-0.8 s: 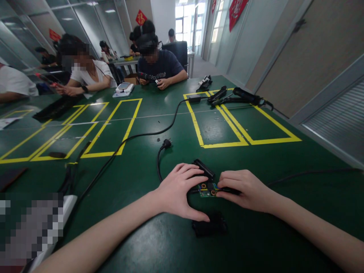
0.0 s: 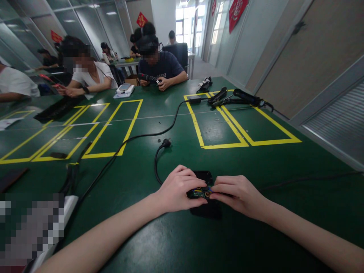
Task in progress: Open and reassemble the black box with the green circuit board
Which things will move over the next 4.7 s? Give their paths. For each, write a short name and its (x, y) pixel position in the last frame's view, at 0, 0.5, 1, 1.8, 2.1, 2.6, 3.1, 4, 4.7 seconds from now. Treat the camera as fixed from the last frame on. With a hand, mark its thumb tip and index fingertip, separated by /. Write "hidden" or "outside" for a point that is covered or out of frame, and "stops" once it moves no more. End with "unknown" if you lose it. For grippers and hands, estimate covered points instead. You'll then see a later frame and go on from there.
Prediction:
left hand: (208, 202)/(207, 187) (195, 188)/(196, 183) (206, 195)/(195, 184) (205, 202)/(197, 189) (204, 201)/(195, 190) (205, 204)/(194, 191) (205, 202)/(193, 192) (206, 204)/(193, 194) (205, 199)/(193, 190)
right hand: (211, 195)/(212, 196) (211, 199)/(201, 176) (213, 197)/(203, 178) (211, 196)/(206, 188) (211, 197)/(206, 188) (211, 200)/(207, 191) (211, 200)/(207, 191) (211, 198)/(207, 192) (213, 195)/(206, 182)

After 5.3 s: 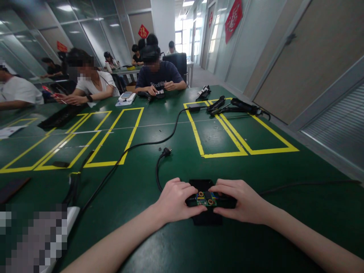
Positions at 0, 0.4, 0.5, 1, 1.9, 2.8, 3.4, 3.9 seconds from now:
green circuit board with black power cord: (206, 199) (204, 192) (203, 191) (203, 191) (203, 192) (202, 192) (206, 208) (202, 197)
black plastic box base: (208, 218) (208, 218) (208, 218) (208, 218) (208, 218) (208, 218) (208, 218) (201, 200)
left hand: (205, 208)/(195, 197) (203, 199)/(197, 187) (202, 197)/(197, 186) (185, 186)/(190, 184) (184, 181)/(188, 187) (190, 179)/(182, 194) (195, 192)/(183, 206) (186, 179)/(180, 193)
right hand: (214, 206)/(209, 195) (211, 197)/(208, 186) (211, 198)/(208, 186) (212, 196)/(205, 183) (218, 194)/(213, 190) (215, 191)/(211, 192) (217, 204)/(214, 206) (216, 194)/(215, 201)

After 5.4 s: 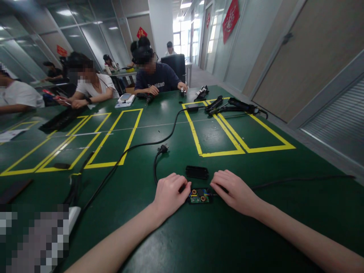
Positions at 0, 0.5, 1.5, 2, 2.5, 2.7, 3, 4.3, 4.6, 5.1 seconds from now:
black plastic box lid: (197, 172) (197, 172) (200, 186) (202, 189) (202, 196) (203, 196) (200, 196) (203, 195) (201, 196) (198, 194)
left hand: (187, 182)/(185, 190) (189, 182)/(197, 172) (189, 184)/(196, 181) (195, 199)/(201, 183) (199, 205)/(204, 189) (199, 205)/(202, 188) (198, 204)/(202, 190) (209, 207)/(193, 197) (209, 210)/(193, 195) (207, 203)/(191, 196)
right hand: (212, 183)/(214, 192) (210, 187)/(212, 184) (212, 186)/(202, 178) (214, 190)/(205, 188) (213, 203)/(207, 195) (212, 203)/(206, 194) (210, 204)/(204, 197) (206, 200)/(204, 195) (211, 201)/(201, 193) (211, 200)/(199, 192)

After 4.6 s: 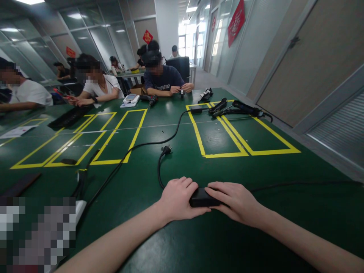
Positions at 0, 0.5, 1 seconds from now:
left hand: (211, 211)/(195, 194) (210, 203)/(194, 196) (214, 212)/(192, 196)

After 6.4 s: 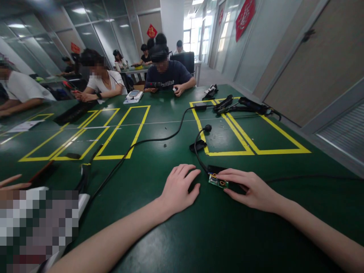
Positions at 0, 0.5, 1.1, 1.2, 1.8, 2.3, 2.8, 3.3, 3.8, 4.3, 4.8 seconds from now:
green circuit board with black power cord: (218, 181) (226, 160) (220, 168) (216, 175) (204, 180) (203, 192) (203, 191) (202, 189) (201, 185) (203, 197) (201, 192)
black plastic box base: (217, 170) (217, 170) (210, 194) (209, 200) (208, 210) (204, 207) (204, 207) (204, 207) (204, 207) (204, 207) (205, 196)
black plastic box lid: (198, 146) (198, 146) (198, 146) (198, 146) (199, 168) (198, 175) stops
left hand: (197, 183)/(202, 173) (204, 174)/(202, 159) (207, 198)/(203, 186) (207, 203)/(201, 189) (200, 197)/(202, 173) (197, 200)/(202, 187) (193, 189)/(195, 189) (190, 186)/(189, 189) (189, 181)/(190, 184) (189, 189)/(190, 194) (188, 187)/(189, 190)
right hand: (225, 188)/(213, 181) (230, 167)/(226, 156) (224, 176)/(218, 166) (221, 180)/(214, 171) (211, 183)/(201, 176) (210, 208)/(198, 189) (213, 200)/(199, 188) (214, 196)/(198, 183) (214, 183)/(207, 178) (216, 187)/(228, 203) (215, 186)/(217, 196)

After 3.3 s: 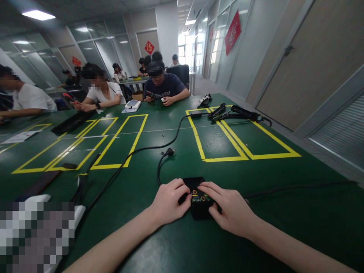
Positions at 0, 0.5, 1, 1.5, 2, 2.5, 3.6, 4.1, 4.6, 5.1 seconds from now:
green circuit board with black power cord: (200, 196) (199, 192) (201, 204) (199, 200) (200, 197) (199, 198) (198, 201) (199, 201) (202, 204) (202, 204)
black plastic box base: (202, 212) (202, 212) (202, 212) (202, 203) (202, 201) (201, 202) (201, 206) stops
black plastic box lid: (194, 183) (194, 183) (194, 183) (194, 183) (194, 183) (194, 183) (194, 183) (196, 181) (200, 188) (202, 192)
left hand: (188, 194)/(188, 197) (187, 189)/(188, 192) (187, 197)/(189, 202) (186, 194)/(187, 198) (189, 194)/(190, 198) (182, 194)/(186, 196) (184, 185)/(188, 188) (186, 186)/(188, 182) (204, 216)/(201, 179) (203, 217)/(201, 184)
right hand: (213, 204)/(197, 190) (212, 190)/(205, 185) (214, 194)/(226, 210) (213, 193)/(216, 204) (213, 193)/(213, 201) (214, 193)/(212, 199) (212, 208)/(211, 201) (211, 206)/(213, 201) (213, 192)/(203, 190) (215, 192)/(216, 198)

